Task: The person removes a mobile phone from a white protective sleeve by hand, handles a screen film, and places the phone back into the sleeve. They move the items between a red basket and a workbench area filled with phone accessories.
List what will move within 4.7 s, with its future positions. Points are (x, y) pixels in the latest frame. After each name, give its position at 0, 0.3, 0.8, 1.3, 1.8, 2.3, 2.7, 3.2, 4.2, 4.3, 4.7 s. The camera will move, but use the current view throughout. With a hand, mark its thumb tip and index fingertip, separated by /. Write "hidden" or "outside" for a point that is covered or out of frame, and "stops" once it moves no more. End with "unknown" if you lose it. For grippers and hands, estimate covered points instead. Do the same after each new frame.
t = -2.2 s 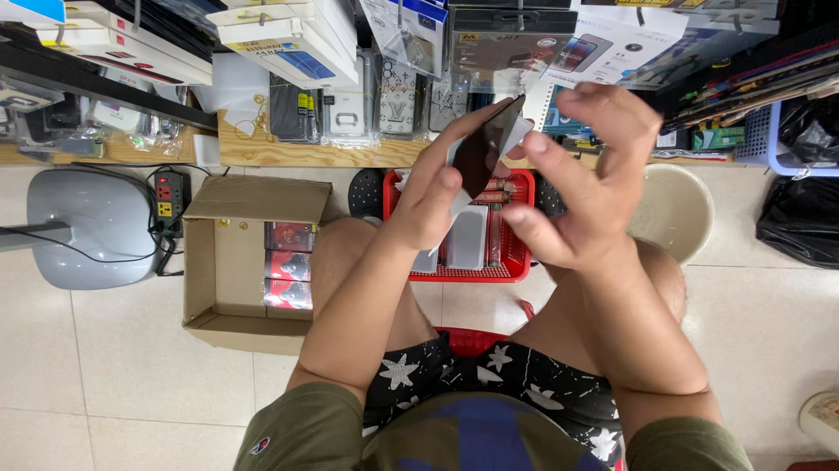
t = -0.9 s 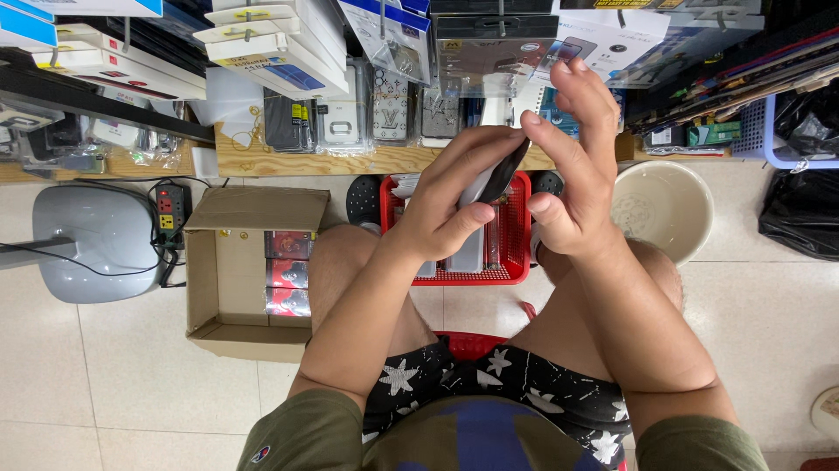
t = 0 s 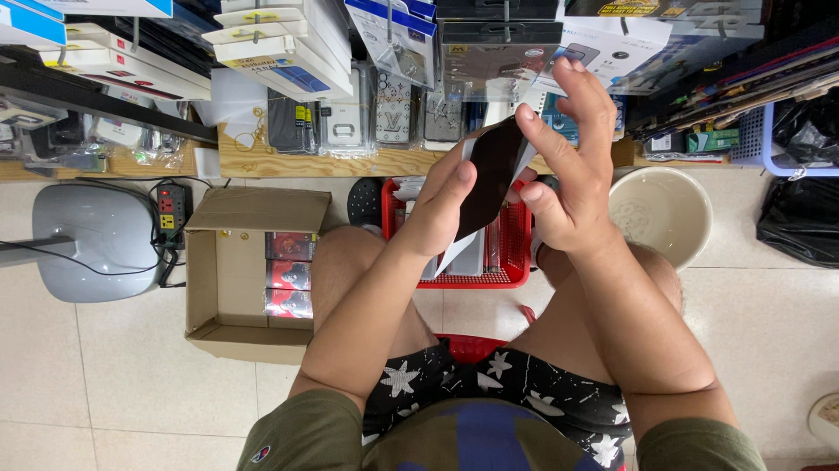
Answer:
black screen protector with eagle print: (492, 174) (486, 176) (470, 169) (461, 161) (444, 151) (409, 132) (447, 137) (480, 121) (556, 129) (556, 124) (548, 118)
white protective sleeve: (459, 242) (459, 242) (448, 235) (439, 228) (434, 217) (419, 194) (447, 198) (441, 161) stops
left hand: (473, 167)/(513, 131) (456, 150)/(504, 134) (441, 119)/(496, 117) (427, 116)/(464, 109) (410, 117)/(450, 108) (379, 108)/(411, 94) (399, 119)/(430, 109) (420, 118)/(439, 107) (414, 112)/(426, 100) (414, 109)/(433, 102) (422, 111)/(435, 99)
right hand: (530, 191)/(517, 117) (549, 179)/(530, 104) (521, 186)/(513, 103) (502, 192)/(491, 123) (481, 224)/(473, 150) (477, 264)/(456, 214) (442, 202)/(496, 116) (482, 176)/(528, 86) (608, 167)/(524, 119) (610, 156)/(522, 112) (599, 147)/(528, 106)

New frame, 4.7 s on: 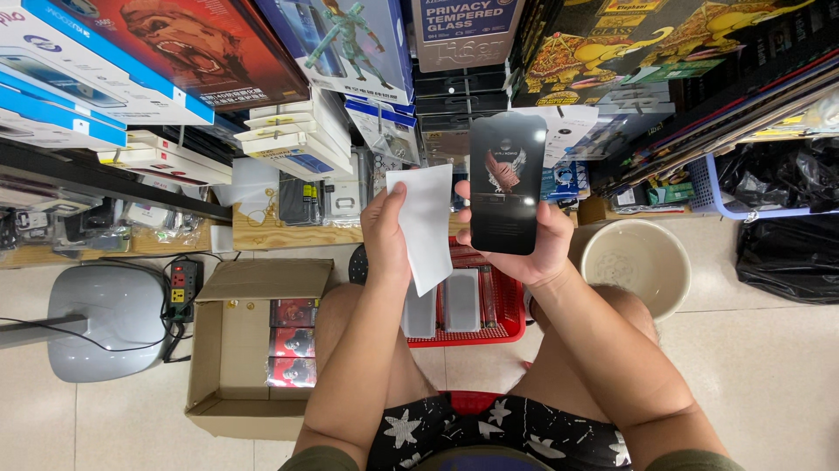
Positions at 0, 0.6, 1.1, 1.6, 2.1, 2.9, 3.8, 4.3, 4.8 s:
black screen protector with eagle print: (506, 183) (500, 196) (466, 183) (488, 231) (571, 184) (568, 194) (492, 212) hidden hidden
white protective sleeve: (425, 225) (425, 226) (448, 242) (450, 263) (468, 255) (478, 269) (481, 260) (459, 242) (453, 243)
left hand: (409, 184)/(419, 174) (414, 183)/(424, 173) (433, 198)/(442, 202) (471, 200)/(472, 202) (477, 225)/(464, 235) (498, 257)/(491, 246) (484, 225)/(473, 237) (464, 206)/(463, 215) (461, 201)/(461, 205)
right hand: (548, 202)/(490, 175) (541, 225)/(483, 188) (452, 218)/(489, 157) (537, 163)/(486, 144) (646, 126)/(586, 114) (636, 127)/(567, 131) (532, 160)/(491, 176) (502, 188)/(477, 187) (468, 213)/(462, 202)

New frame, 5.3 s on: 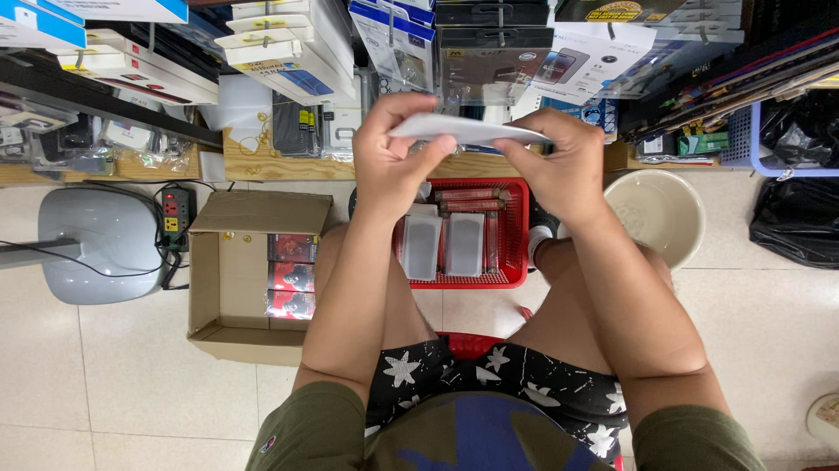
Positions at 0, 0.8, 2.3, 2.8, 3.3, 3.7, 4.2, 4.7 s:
white protective sleeve: (468, 130) (487, 144) (435, 215) (421, 255) stops
white protective sleeve: (465, 245) (465, 245) (465, 245) (465, 245) (461, 233) (464, 218) (402, 165) (397, 162)
left hand: (436, 126)/(420, 101) (459, 136)/(445, 133) (419, 124)/(411, 100) (427, 128)/(430, 113) (451, 127)/(452, 111) (451, 131)/(453, 114) (440, 115)/(445, 98) (376, 101)/(464, 79)
right hand: (498, 141)/(505, 135) (511, 130)/(524, 139) (447, 220)/(446, 210) (439, 253)/(441, 256) (460, 254)/(489, 250) (480, 231)/(481, 233) (467, 139)/(481, 138) (453, 188)/(450, 197)

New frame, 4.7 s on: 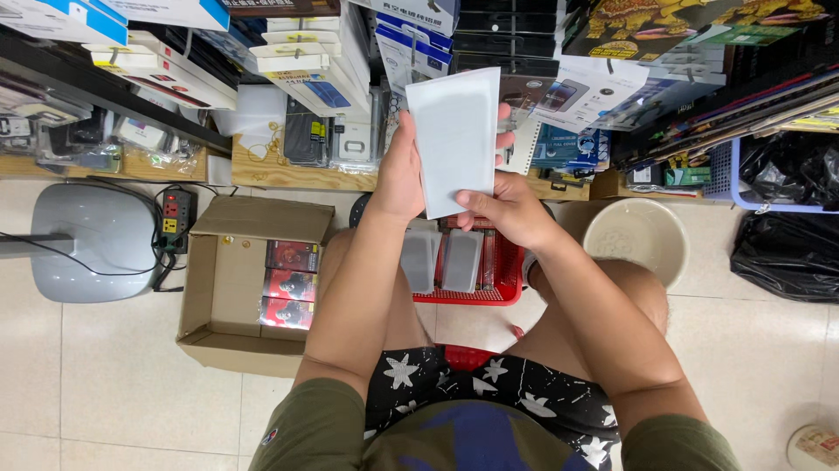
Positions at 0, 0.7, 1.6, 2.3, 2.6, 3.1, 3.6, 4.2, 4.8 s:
white protective sleeve: (456, 141) (463, 148) (472, 155) (565, 210) (574, 225) (565, 259) (524, 243) (502, 227) (504, 213)
black screen protector with eagle print: hidden hidden (464, 83) (550, 150) (561, 169) (614, 149) (551, 176) (503, 181) (498, 169)
left hand: (404, 109)/(484, 95) (412, 111)/(493, 115) (420, 109)/(502, 129) (504, 176)/(548, 186) (516, 177)/(553, 189) (525, 234)/(568, 240) (500, 179)/(539, 186) (477, 151)/(533, 177) (466, 142)/(521, 153)
right hand: (462, 198)/(458, 206) (450, 211)/(455, 227) (452, 217)/(453, 227) (608, 158)/(547, 114) (610, 200)/(544, 124) (698, 110)/(652, 75) (631, 121)/(585, 97) (578, 174)/(529, 114) (589, 145)/(557, 95)

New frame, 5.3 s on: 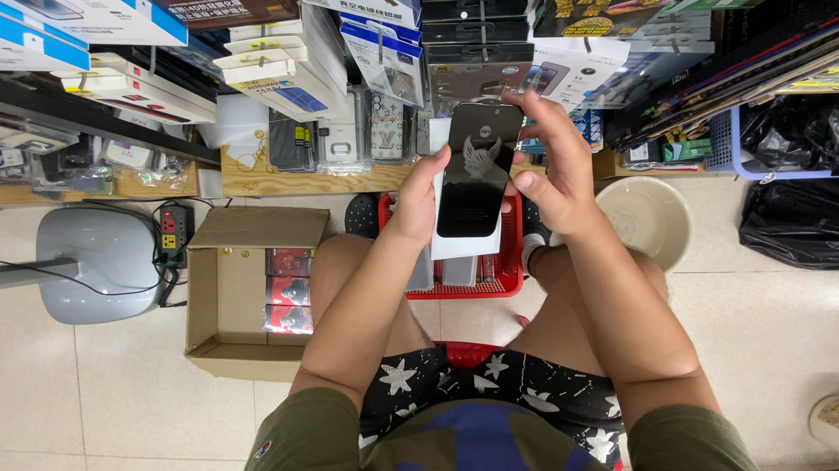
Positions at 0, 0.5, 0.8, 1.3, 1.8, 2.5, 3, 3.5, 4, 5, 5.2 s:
white protective sleeve: (464, 216) (464, 216) (457, 212) (414, 190) (455, 209) (410, 194) (427, 193) (455, 214) (408, 194) (435, 202) (447, 215)
black screen protector with eagle print: (478, 170) (479, 171) (469, 164) (408, 129) (464, 160) (416, 135) (430, 141) (473, 167) (423, 135) (443, 151) (465, 168)
left hand: (449, 147)/(507, 148) (451, 153)/(487, 152) (438, 144)/(480, 133) (369, 113)/(424, 88) (433, 139)/(477, 134) (382, 117)/(441, 107) (393, 116)/(433, 101) (449, 148)/(482, 139) (391, 118)/(445, 102) (404, 127)/(468, 121) (434, 141)/(478, 140)
right hand: (522, 173)/(526, 98) (505, 183)/(513, 101) (481, 198)/(475, 130) (433, 244)/(417, 196) (482, 186)/(491, 109) (424, 246)/(404, 189) (443, 242)/(427, 177) (469, 196)/(473, 120) (423, 253)/(404, 194) (484, 206)/(463, 149) (505, 190)/(491, 127)

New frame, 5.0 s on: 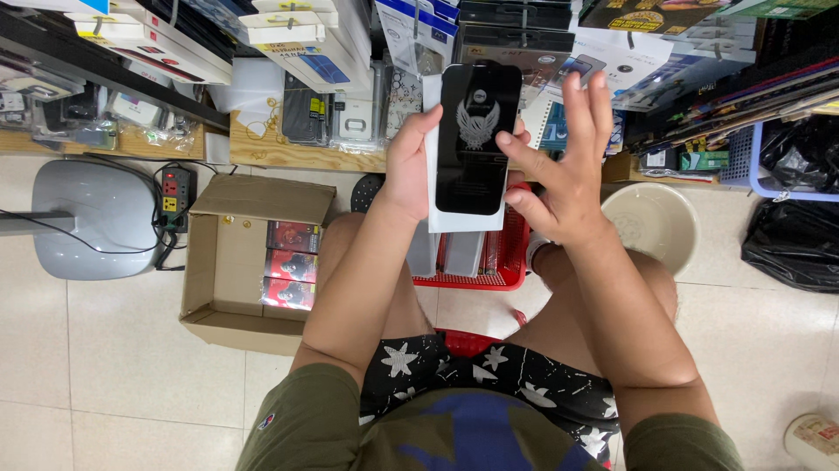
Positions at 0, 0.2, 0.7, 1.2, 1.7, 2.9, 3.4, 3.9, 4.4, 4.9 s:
white protective sleeve: (460, 190) (469, 204) (467, 209) (482, 209) (486, 167) (479, 210) (468, 184) (466, 179) (465, 180) (458, 175)
black screen protector with eagle print: (475, 137) (493, 157) (498, 153) (512, 167) (512, 149) (496, 168) (467, 147) (453, 134) (462, 140) (452, 130)
left hand: (438, 108)/(504, 109) (464, 127)/(509, 130) (464, 112)/(523, 113) (480, 133)/(513, 118) (487, 141)/(522, 130) (480, 115)/(523, 129) (453, 103)/(487, 120) (436, 97)/(481, 115) (448, 95)/(486, 114) (430, 95)/(471, 104)
right hand: (510, 198)/(495, 138) (534, 184)/(528, 117) (479, 216)/(470, 146) (511, 189)/(517, 118) (534, 168)/(567, 93) (555, 174)/(551, 95) (502, 241)/(480, 166) (489, 275)/(463, 214) (505, 238)/(484, 165) (492, 252)/(472, 198)

